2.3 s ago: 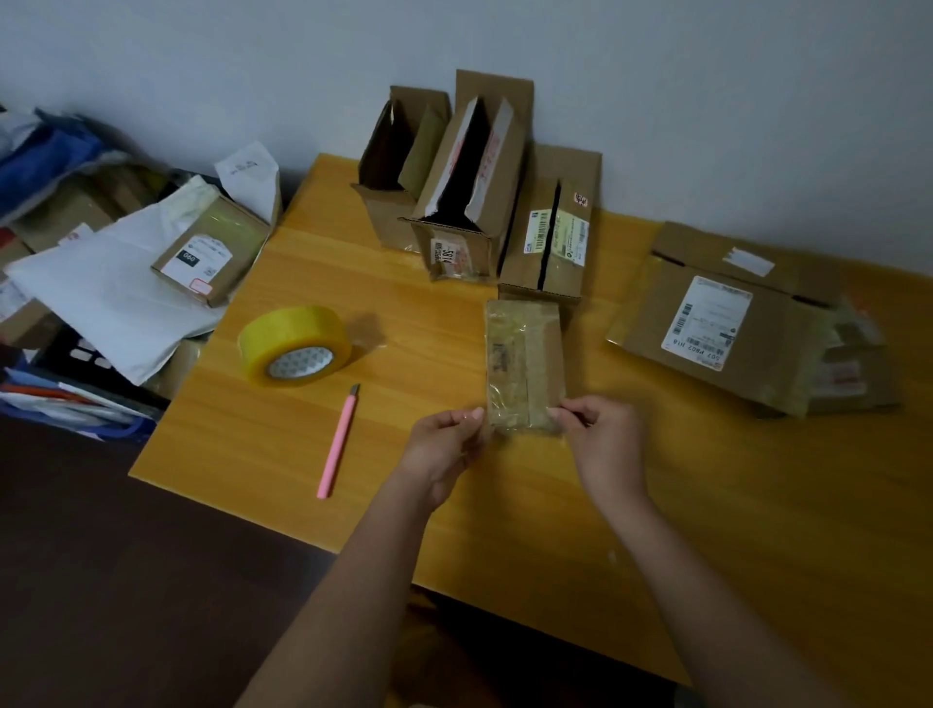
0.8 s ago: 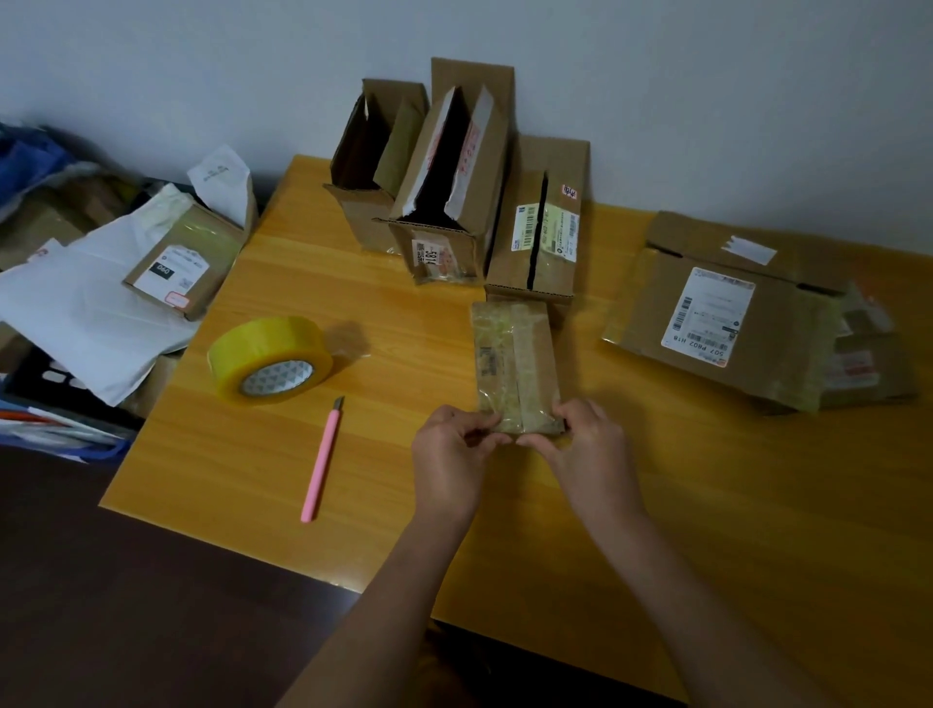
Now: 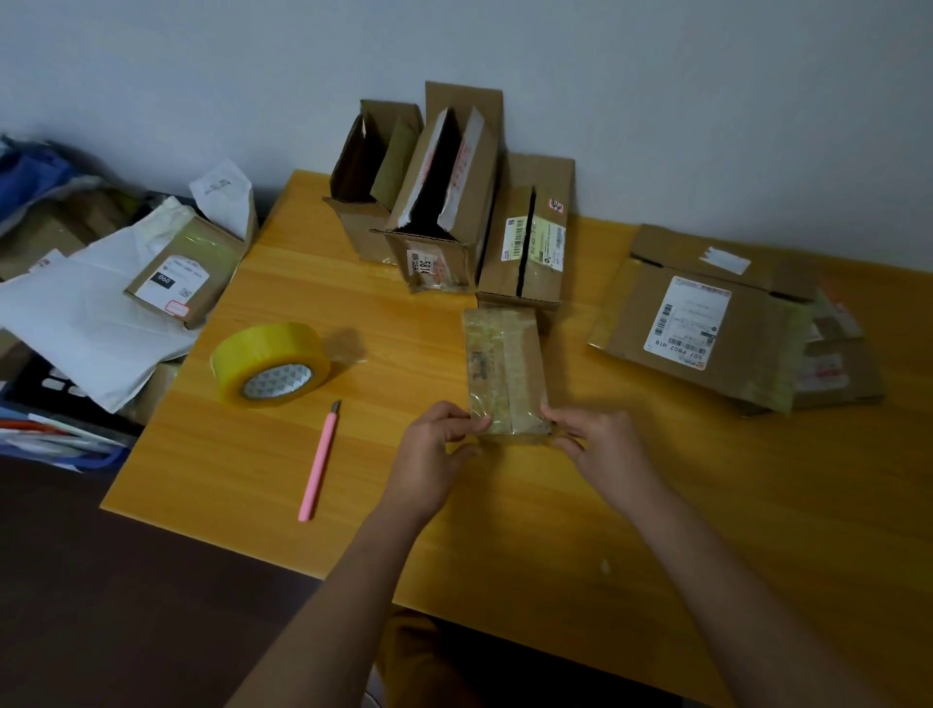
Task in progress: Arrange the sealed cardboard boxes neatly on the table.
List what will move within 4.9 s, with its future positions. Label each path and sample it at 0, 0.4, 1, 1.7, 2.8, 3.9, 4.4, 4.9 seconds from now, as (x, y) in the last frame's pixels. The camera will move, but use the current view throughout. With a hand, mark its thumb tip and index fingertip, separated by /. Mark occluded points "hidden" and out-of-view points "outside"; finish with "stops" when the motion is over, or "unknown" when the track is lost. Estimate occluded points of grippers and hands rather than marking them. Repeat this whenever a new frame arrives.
small taped cardboard box: (506, 374) (507, 372) (504, 368) (500, 386) (367, 338) (225, 195) (264, 198) (291, 212)
left hand: (474, 447)/(489, 413) (485, 439)/(484, 415) (496, 424)/(489, 417) (464, 386)/(484, 406) (339, 317)/(288, 333) (186, 206)/(136, 149) (200, 205)/(216, 156) (230, 199)/(243, 182)
right hand: (553, 441)/(538, 401) (535, 446)/(540, 410) (528, 438)/(537, 411) (535, 423)/(542, 399) (356, 357)/(397, 314) (222, 227)/(224, 175) (214, 200)/(274, 165) (281, 190)/(305, 177)

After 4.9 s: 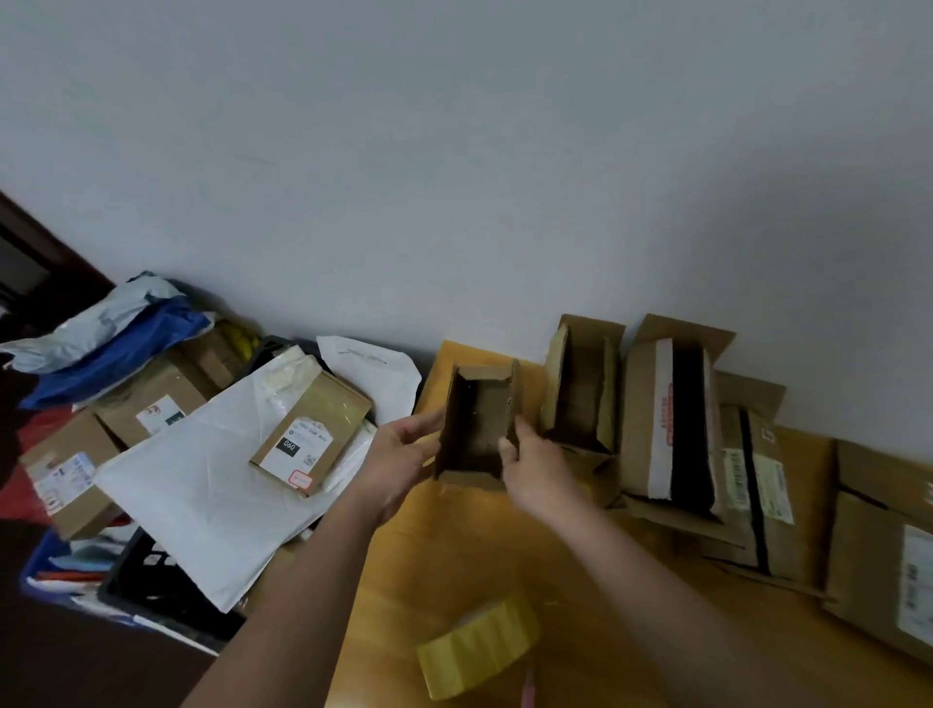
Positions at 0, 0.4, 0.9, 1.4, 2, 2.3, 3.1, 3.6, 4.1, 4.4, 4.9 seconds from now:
small taped cardboard box: (477, 425) (500, 419) stops
cardboard box with white shipping label: (885, 547) (885, 547) (885, 547) (885, 547) (877, 541) (885, 607) (805, 699) outside outside outside outside
left hand: (443, 439)/(448, 410) (439, 430)/(453, 445) (504, 447)/(453, 407) (924, 608)/(849, 524) outside/(920, 649) outside outside outside outside outside outside
right hand: (503, 436)/(514, 407) (527, 475)/(531, 422) (561, 539)/(579, 436) outside outside outside outside outside outside outside outside

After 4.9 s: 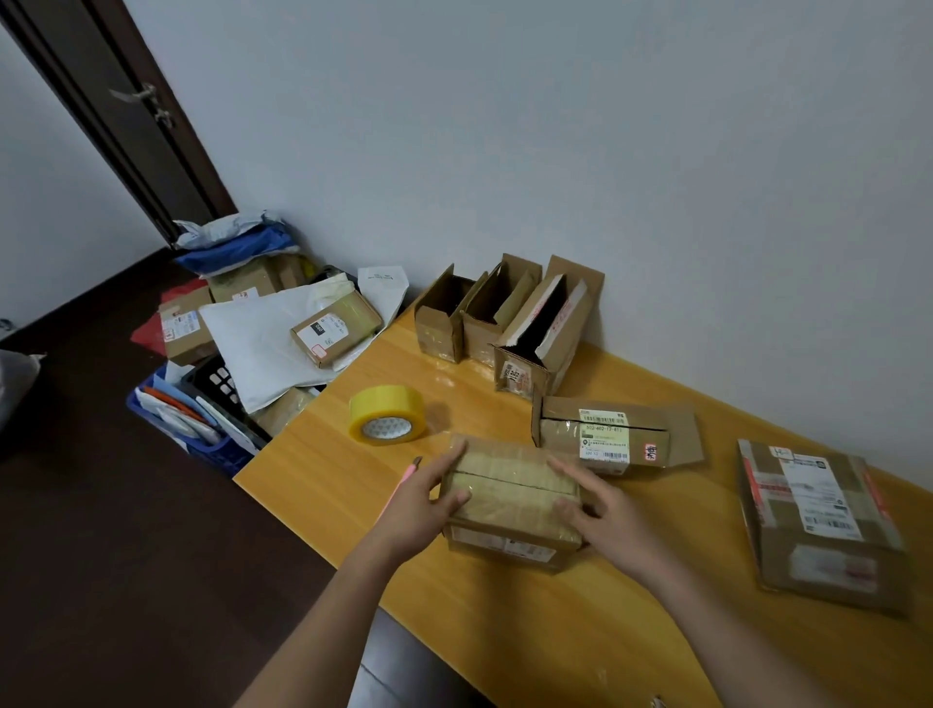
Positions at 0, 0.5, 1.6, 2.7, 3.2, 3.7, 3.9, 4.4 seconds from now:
left hand: (468, 489)/(467, 438) (471, 502)/(455, 449) (474, 506)/(461, 459) (468, 489)/(458, 442) (399, 393)/(389, 373) (366, 410)/(368, 398) (357, 412)/(361, 399) (356, 412)/(363, 402)
right hand: (550, 497)/(543, 456) (549, 482)/(535, 452) (550, 490)/(538, 461) (516, 440)/(505, 428) (455, 390)/(442, 389) (431, 419)/(415, 404) (422, 420)/(411, 409) (418, 416)/(415, 421)

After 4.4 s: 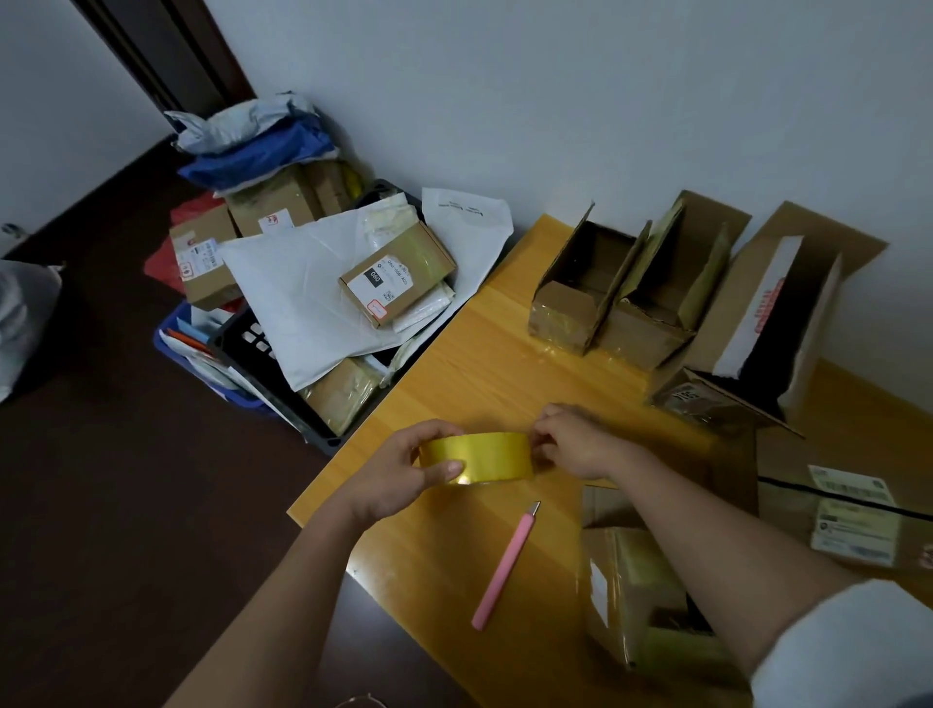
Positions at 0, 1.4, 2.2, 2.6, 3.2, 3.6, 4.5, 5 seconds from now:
cardboard box with white shipping label: (649, 591) (649, 591) (649, 591) (649, 591) (697, 610) (715, 627) outside outside
roll of yellowish packing tape: (477, 457) outside (557, 685) (548, 628) (620, 592) (658, 600) (680, 598) (664, 583)
left hand: (463, 465)/(467, 440) outside/(534, 670) (642, 682)/(557, 694) (642, 603)/(563, 588) (732, 604)/(626, 557) outside/(744, 618) (779, 707)/(753, 571) (771, 699)/(741, 566)
right hand: (535, 444)/(528, 448) (817, 635)/(821, 624) (796, 622)/(800, 642) (788, 598)/(787, 619) (841, 599)/(835, 612) (838, 599)/(821, 604) (875, 598)/(875, 612) (829, 612)/(828, 597)

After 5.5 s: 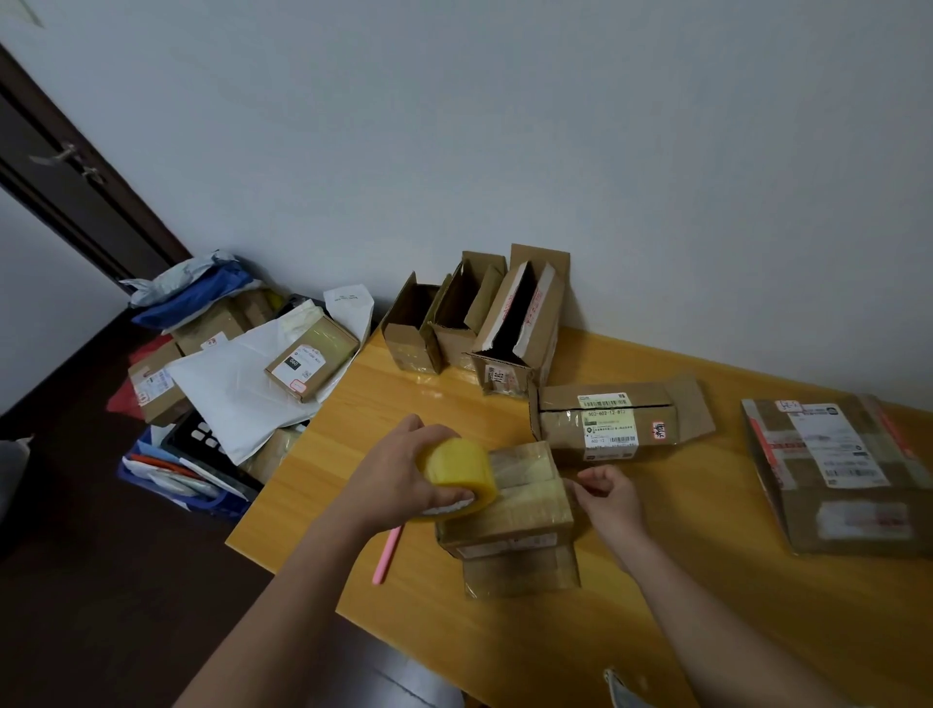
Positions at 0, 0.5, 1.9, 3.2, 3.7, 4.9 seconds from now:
cardboard box with white shipping label: (512, 508) (512, 508) (506, 513) (491, 507) (483, 511) (477, 507)
roll of yellowish packing tape: (456, 477) (464, 477) (445, 489) (406, 528) (393, 558) (409, 600)
left hand: (474, 491)/(461, 431) (485, 489)/(469, 427) (462, 496)/(449, 429) (436, 521)/(414, 462) (429, 546)/(406, 493) (446, 517)/(407, 543)
right hand: (569, 484)/(577, 478) (574, 471)/(564, 464) (544, 571)/(543, 455) (516, 539)/(509, 451) (525, 545)/(504, 455) (521, 476)/(526, 438)

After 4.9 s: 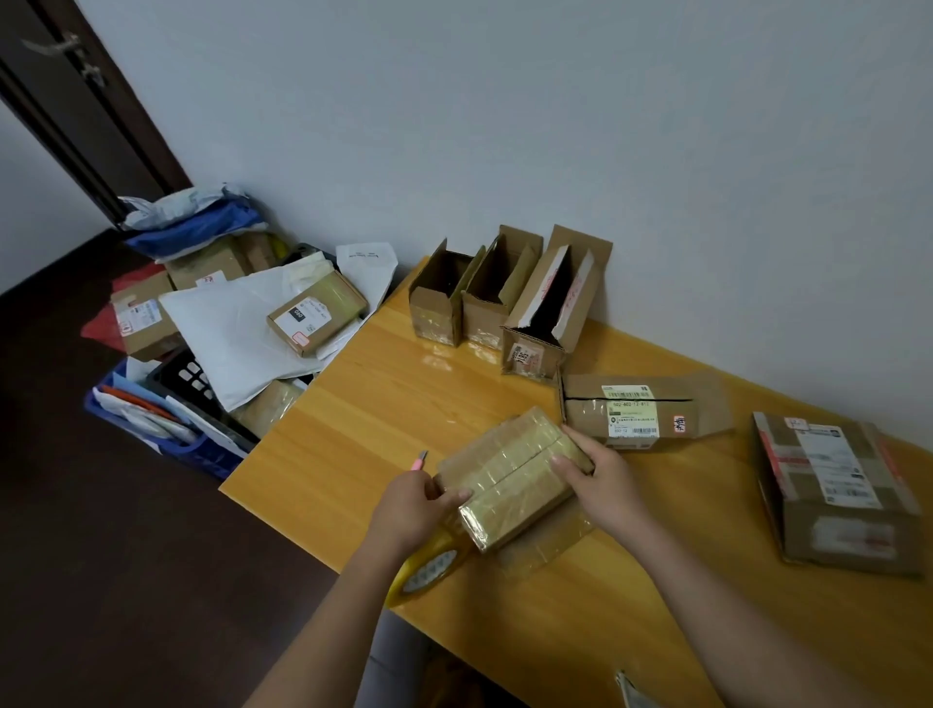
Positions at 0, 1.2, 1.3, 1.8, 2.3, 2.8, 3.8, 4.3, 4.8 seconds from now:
cardboard box with white shipping label: (513, 480) (540, 470) (547, 471) (597, 465) (592, 461) (600, 459) stops
roll of yellowish packing tape: (429, 565) (461, 546) (469, 536) (518, 511) (515, 511) (499, 522) (507, 527) (500, 518) (500, 518)
left hand: (472, 487)/(430, 508) (508, 498)/(497, 496) (515, 494)/(504, 491) (561, 474)/(550, 473) (545, 471)/(546, 471) (542, 488)/(535, 476) (523, 489)/(517, 482) (478, 475)/(477, 476) (358, 455)/(344, 422)
right hand: (552, 456)/(558, 420) (589, 431)/(591, 424) (601, 436)/(605, 430) (657, 439)/(662, 438) (646, 448)/(648, 422) (608, 456)/(650, 414) (593, 459)/(613, 423) (568, 441)/(580, 415) (402, 463)/(414, 459)

